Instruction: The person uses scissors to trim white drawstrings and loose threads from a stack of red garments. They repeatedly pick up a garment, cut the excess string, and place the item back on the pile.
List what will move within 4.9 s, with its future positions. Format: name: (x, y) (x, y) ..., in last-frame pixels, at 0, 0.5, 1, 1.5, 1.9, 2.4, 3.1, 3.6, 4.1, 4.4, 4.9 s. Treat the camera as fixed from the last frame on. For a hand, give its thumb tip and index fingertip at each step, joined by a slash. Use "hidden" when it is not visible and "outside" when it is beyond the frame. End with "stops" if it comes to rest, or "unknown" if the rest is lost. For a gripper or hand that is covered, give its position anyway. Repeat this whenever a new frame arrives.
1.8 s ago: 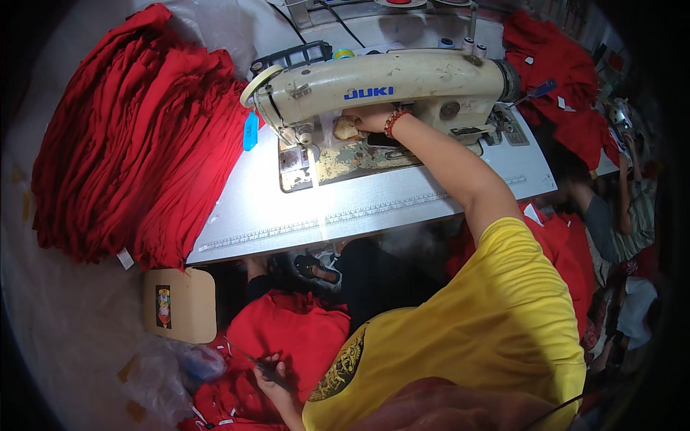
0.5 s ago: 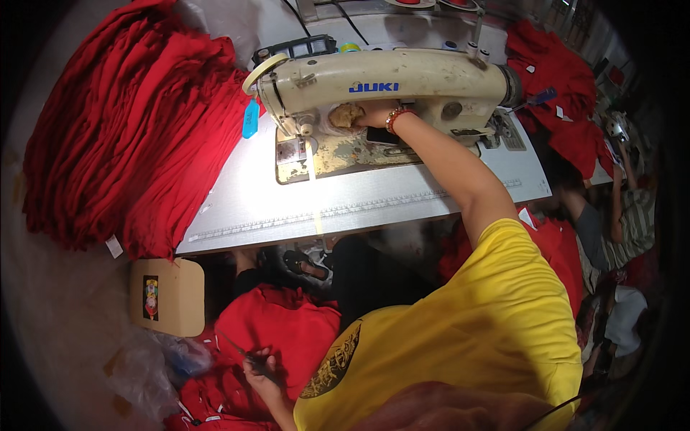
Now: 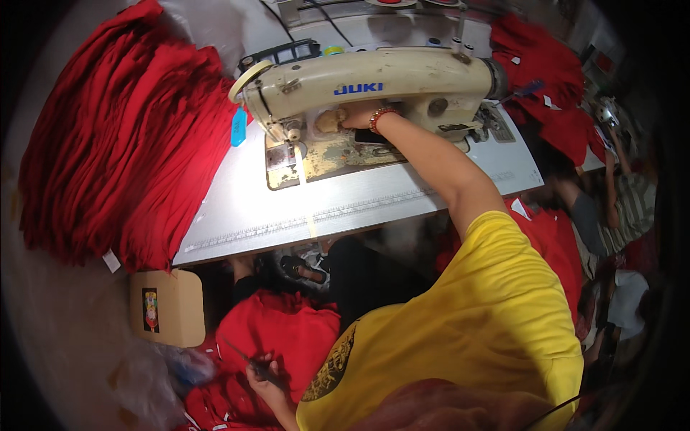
small pale piece of bread: hidden hidden hidden hidden hidden hidden (364, 140) (378, 252) hidden hidden hidden
left hand: (274, 362)/(261, 361) (271, 346)/(259, 345) (271, 342)/(259, 342) (271, 340)/(260, 339) (270, 344)/(259, 342) (270, 358)/(261, 357) (274, 360)/(266, 361) stops
right hand: (345, 128)/(344, 112) (331, 121)/(340, 99) (332, 103)/(335, 97) (333, 107)/(339, 95) (334, 106)/(344, 94) (355, 101)/(361, 89) (372, 147)/(368, 123) (386, 259)/(325, 182) (446, 399)/(301, 375) (326, 290)/(311, 263) (365, 270)/(380, 268)

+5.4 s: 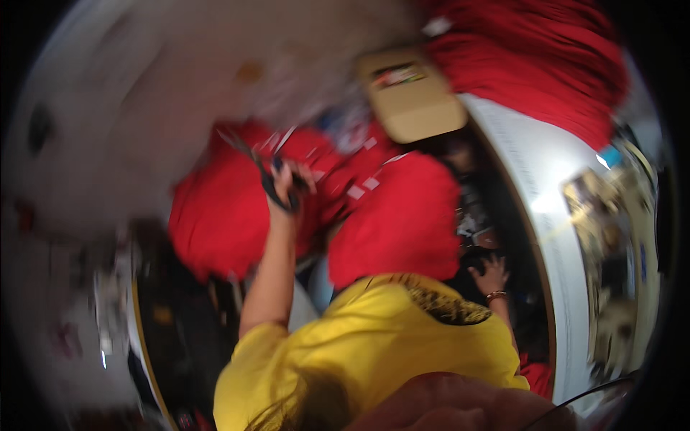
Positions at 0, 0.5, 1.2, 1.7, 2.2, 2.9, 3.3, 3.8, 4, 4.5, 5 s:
black-handled scissors: (264, 169) (250, 177) (152, 152) (380, 106) (400, 159) (373, 162) (370, 218) (370, 194) (368, 191) (348, 186) (343, 213)
red shirt with white neck tape: (229, 205) (248, 187) (194, 206) (405, 220) (414, 223) (412, 218) (412, 219) (403, 224) (400, 227) (401, 230) (411, 229)
left hand: (286, 172)/(292, 172) (258, 192)/(245, 190) (183, 170)/(171, 148) (399, 150)/(394, 126) (412, 182)/(400, 168) (405, 203)/(392, 183) (395, 255)/(385, 234) (398, 224)/(387, 203) (397, 215)/(386, 193) (392, 210)/(373, 194) (389, 217)/(372, 203)
right hand: (472, 272)/(485, 256) (508, 272)/(515, 276) (264, 166)/(245, 139) (426, 169)/(423, 149) (440, 177)/(440, 176) (450, 191)/(450, 186) (439, 197)/(444, 195) (413, 202)/(408, 200) (409, 210)/(404, 194) (402, 216)/(400, 188) (409, 215)/(405, 185)

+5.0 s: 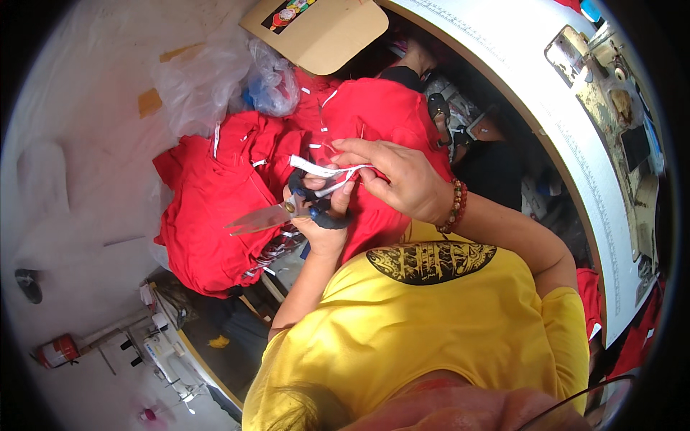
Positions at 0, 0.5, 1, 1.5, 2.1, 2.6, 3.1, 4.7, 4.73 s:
black-handled scissors: (293, 208) (293, 194) (307, 198) (259, 172) (254, 172) (290, 170) (317, 134) (332, 104) (330, 103)
red shirt with white neck tape: (372, 194) (373, 192) (371, 193) (365, 194) (365, 187) (369, 185) (386, 181) stops
left hand: (347, 184)/(318, 180) (352, 179)/(323, 175) (350, 172)/(323, 172) (319, 170)/(289, 165) (321, 170)/(287, 164) (353, 168)/(321, 162) (365, 141)/(342, 135) (368, 123)/(349, 117) (366, 122)/(348, 116)
right hand: (365, 174)/(339, 144) (375, 173)/(352, 150) (373, 162)/(343, 145) (403, 162)/(384, 155) (389, 175)/(388, 156) (369, 173)/(360, 156) (386, 144)/(389, 141) (380, 131)/(375, 128) (378, 132)/(373, 129)

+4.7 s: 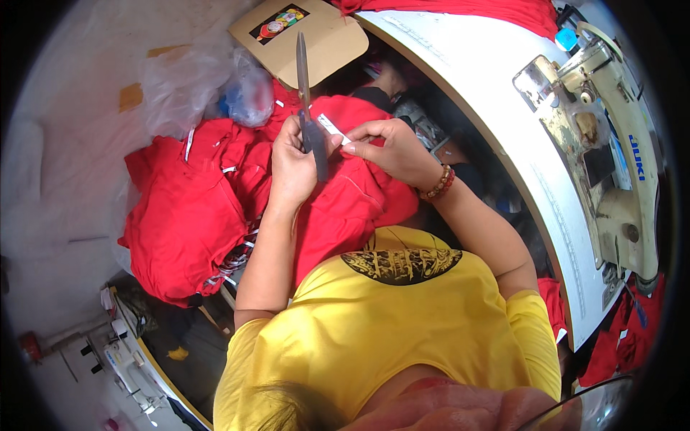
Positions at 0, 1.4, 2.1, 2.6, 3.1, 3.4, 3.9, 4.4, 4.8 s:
black-handled scissors: (307, 116) (314, 193) (186, 201) hidden (122, 231) (182, 168) (221, 163) (108, 207) (99, 155)
red shirt with white neck tape: (350, 194) (343, 200) (323, 182) (160, 89) (363, 177) (327, 180) stops
red shirt with white neck tape: (185, 213) (185, 213) (185, 213) (185, 213) (185, 213) (185, 213) (185, 213) (154, 231) (194, 181)
left hand: (339, 137)/(322, 130) (303, 217)/(293, 209) (230, 209)/(216, 193) unknown
right hand: (349, 148)/(344, 144) (351, 153)/(348, 154) (366, 105)/(362, 98) unknown

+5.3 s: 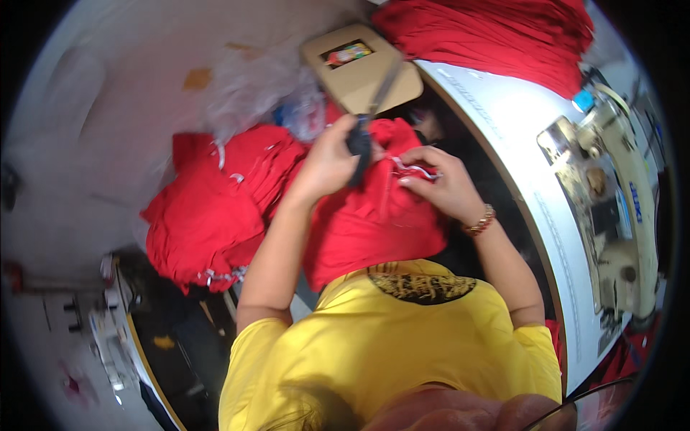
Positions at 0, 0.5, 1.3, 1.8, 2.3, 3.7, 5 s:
black-handled scissors: (367, 121) (362, 121) (391, 179) (376, 152) (366, 168) (338, 181) (381, 149)
red shirt with white neck tape: (372, 215) (387, 203) (389, 208) (390, 213) (395, 200) (388, 202) (392, 213)
left hand: (382, 152)/(374, 136) (381, 147)/(366, 130) (400, 197)/(387, 184) (405, 180)/(393, 167) (395, 199)/(382, 181) (389, 193)/(367, 174) (405, 178)/(391, 161)
right hand: (411, 178)/(414, 166) (405, 164)/(409, 154) (413, 173)/(410, 167) (410, 184)/(420, 165) (440, 180)/(438, 183) (411, 190)/(403, 179) (412, 171)/(408, 166)

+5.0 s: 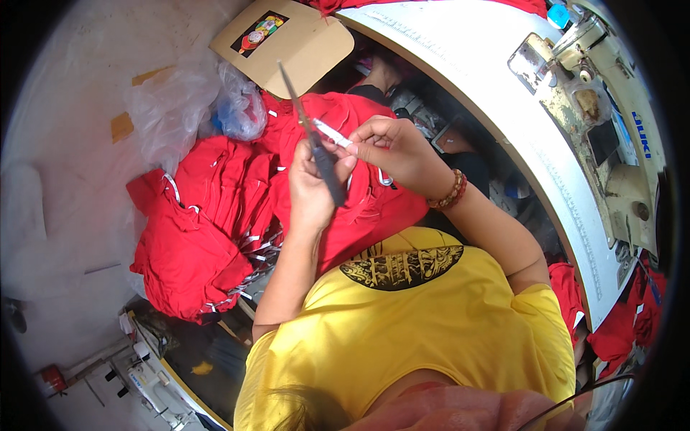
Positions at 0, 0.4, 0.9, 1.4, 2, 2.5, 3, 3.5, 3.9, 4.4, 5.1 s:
black-handled scissors: (312, 138) (285, 200) (313, 202) (315, 199) (291, 206) (23, 242) (93, 367) (190, 152) (169, 220) (150, 211) (198, 48)
red shirt with white neck tape: (356, 194) (348, 192) (344, 191) (344, 194) (346, 183) (234, 85) (204, 169) (323, 186) (323, 186) (323, 186) hidden
red shirt with white neck tape: (196, 232) (196, 232) (196, 232) (196, 232) (196, 232) (196, 232) (196, 232) (196, 232) (196, 232) (195, 242) (273, 207)
left hand: (351, 161)/(329, 147) (295, 228)/(286, 216) (301, 233)/(293, 220) (306, 224)/(297, 218) (332, 217)/(319, 201) (33, 227)/(24, 224) (71, 341)/(54, 341) (190, 172)/(177, 165) (179, 235)/(170, 234) (165, 216)/(164, 213) (206, 130)/(193, 95)
right hand: (355, 151)/(350, 146) (354, 142)/(350, 144) (347, 158)/(343, 157) (350, 160)/(350, 162) (341, 171)/(318, 140) unknown

